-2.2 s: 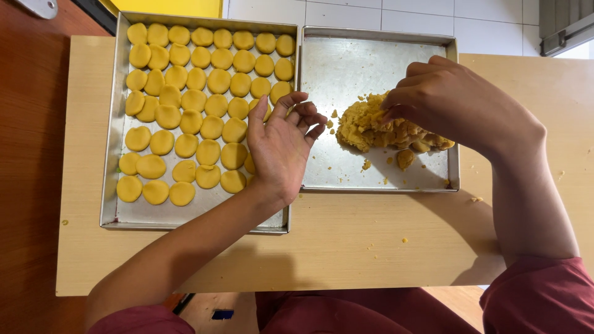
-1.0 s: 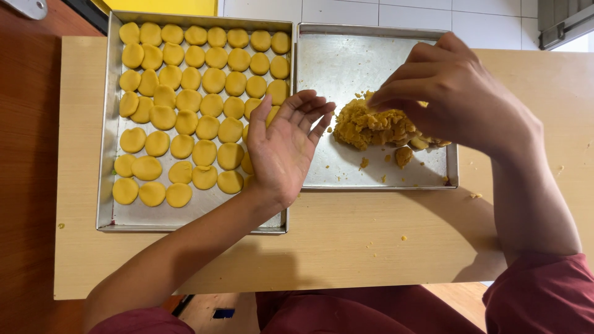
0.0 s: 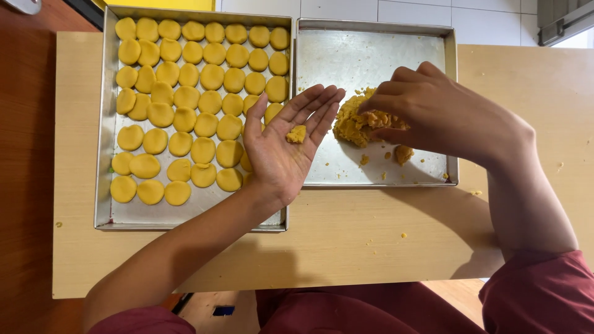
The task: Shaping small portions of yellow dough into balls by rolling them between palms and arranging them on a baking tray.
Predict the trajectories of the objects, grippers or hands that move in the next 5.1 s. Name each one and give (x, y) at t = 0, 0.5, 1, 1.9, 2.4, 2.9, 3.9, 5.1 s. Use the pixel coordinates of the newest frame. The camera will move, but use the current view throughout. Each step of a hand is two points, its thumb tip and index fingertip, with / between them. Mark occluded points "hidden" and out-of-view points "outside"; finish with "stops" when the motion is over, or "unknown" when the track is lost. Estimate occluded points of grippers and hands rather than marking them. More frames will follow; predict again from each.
small yellow dough portion: (296, 135) (296, 135) (298, 136) (309, 141) (299, 136) (300, 136) (301, 137) (310, 140)
left hand: (267, 93)/(321, 89) (268, 93)/(321, 90) (270, 93)/(322, 92) (300, 102)/(337, 99) (284, 96)/(328, 92) (283, 96)/(329, 93) (287, 97)/(331, 94) (297, 99)/(342, 101)
right hand: (375, 139)/(359, 112) (380, 118)/(378, 115) (387, 100)/(396, 100) (323, 139)/(320, 130) (368, 133)/(356, 111) (368, 122)/(372, 115) (397, 92)/(384, 91) (324, 126)/(310, 123)

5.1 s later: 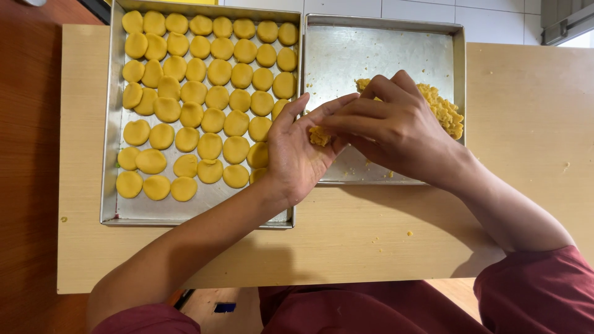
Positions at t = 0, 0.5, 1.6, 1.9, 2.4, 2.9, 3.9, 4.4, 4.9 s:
small yellow dough portion: (319, 136) (303, 132) (301, 135) (314, 137) (301, 137) hidden hidden hidden hidden
left hand: (307, 95)/(351, 97) (286, 95)/(333, 86) (286, 93)/(336, 85) (286, 93)/(338, 87) (273, 94)/(329, 80) (294, 91)/(340, 87) (271, 85)/(332, 65) (278, 82)/(332, 51) (304, 76)/(363, 55)
right hand: (334, 123)/(320, 119) (366, 107)/(360, 96) (329, 148)/(302, 129) (325, 142)/(305, 139) (307, 157)/(305, 121) (311, 150)/(303, 144) (334, 202)/(283, 63) (338, 254)/(262, 119) (352, 219)/(288, 58)

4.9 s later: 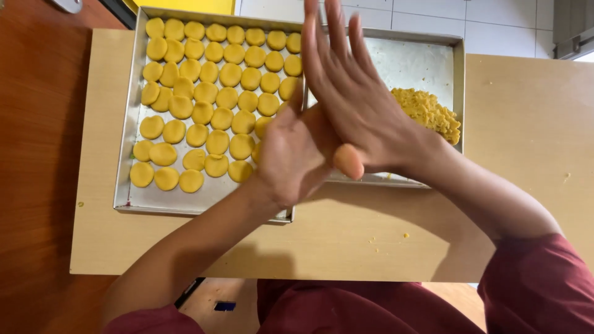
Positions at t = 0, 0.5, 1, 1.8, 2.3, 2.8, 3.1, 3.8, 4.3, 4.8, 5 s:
small yellow dough portion: hidden hidden (295, 140) (294, 141) (287, 143) (281, 145) (268, 150) (233, 178) (214, 188) stops
left hand: (303, 78)/(358, 62) (281, 80)/(344, 61) (265, 87)/(308, 76) (232, 85)/(306, 55) (250, 98)/(285, 55) (200, 94)/(268, 66) (190, 95)/(255, 60) (60, 107)/(136, 54) (64, 110)/(143, 49) (90, 85)/(163, 35) (140, 72)/(208, 40)
right hand: (337, 202)/(288, 61) (309, 242)/(251, 156) (396, 168)/(298, 31) (357, 113)/(266, 44) (351, 107)/(273, 50) (289, 143)/(270, 122) (274, 157)/(269, 137) (228, 177)/(226, 170) (206, 181)/(223, 180) (240, 171)/(231, 152) (320, 137)/(302, 106)

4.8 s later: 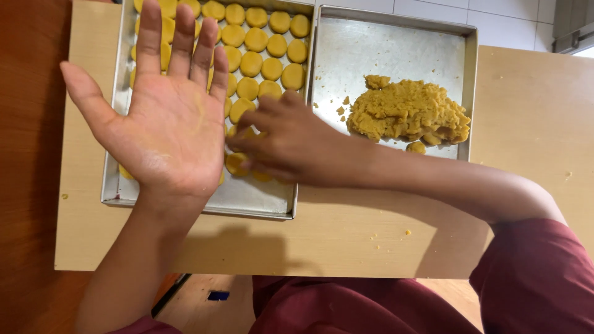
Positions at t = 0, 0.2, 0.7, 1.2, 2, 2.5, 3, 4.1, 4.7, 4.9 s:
small yellow dough portion: (377, 82) (377, 82) (377, 82) (377, 82) (333, 105) (292, 125) (298, 120) (294, 120) stops
left hand: (68, 67)/(156, 8) (129, 52)/(209, 16) (231, 57)/(287, 51) (238, 66)/(293, 62) (267, 69)/(326, 55) (268, 66)/(335, 62) (283, 64)/(329, 66) (273, 64)/(321, 70) stops
right hand: (242, 167)/(232, 145) (330, 131)/(310, 96) (407, 83)/(386, 67) (397, 88)/(373, 77) (332, 114)/(330, 96) (303, 140)/(293, 124) (330, 127)/(310, 112) (353, 120)/(368, 125) (352, 108)/(373, 133) (344, 108)/(359, 124)

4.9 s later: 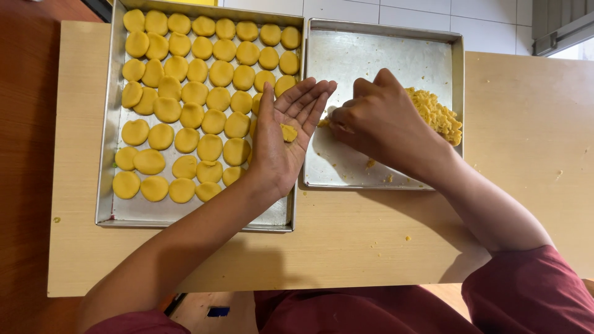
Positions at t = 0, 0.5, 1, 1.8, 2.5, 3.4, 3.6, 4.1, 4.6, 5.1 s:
left hand: (268, 81)/(312, 83) (262, 84)/(307, 82) (261, 83)/(305, 82) (260, 83)/(303, 82) stops
right hand: (339, 119)/(354, 134) (326, 115)/(339, 120) (333, 120)/(336, 129) (326, 102)/(333, 108) (336, 114)/(337, 126) (330, 94)/(325, 87) (332, 102)/(331, 99) (326, 95)/(334, 105) (319, 97)/(336, 104) (316, 91)/(326, 95)

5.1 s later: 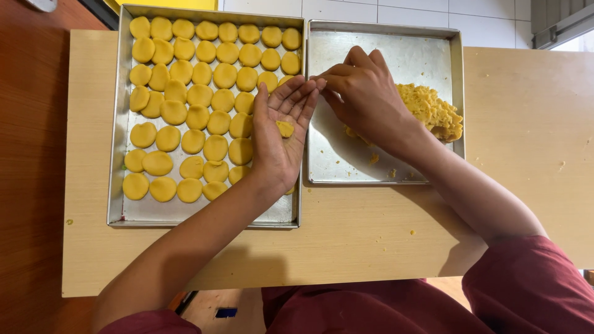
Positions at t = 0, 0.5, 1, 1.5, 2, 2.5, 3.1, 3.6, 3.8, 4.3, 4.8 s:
small yellow dough portion: (285, 129) (285, 129) (283, 128) (292, 130) (297, 134) (298, 127) (314, 122) (330, 117) (332, 115) (337, 110) hidden
left hand: (261, 83)/(301, 79) (262, 83)/(301, 78) (253, 84)/(294, 72) (273, 82)/(317, 76) (280, 78)/(326, 77) (274, 74)/(320, 61) (311, 123)/(346, 60) (284, 70)/(339, 48) (295, 64)/(355, 43) (307, 67)/(358, 47) (305, 106)/(345, 66)
right hand: (318, 89)/(327, 92) (321, 88)/(337, 99) (319, 95)/(306, 84) (302, 127)/(297, 124) (296, 133)/(296, 128) (314, 139)/(289, 69) (350, 188)/(307, 33) (337, 186)/(312, 38) (343, 242)/(277, 126) (345, 196)/(311, 31) (385, 192)/(328, 22)

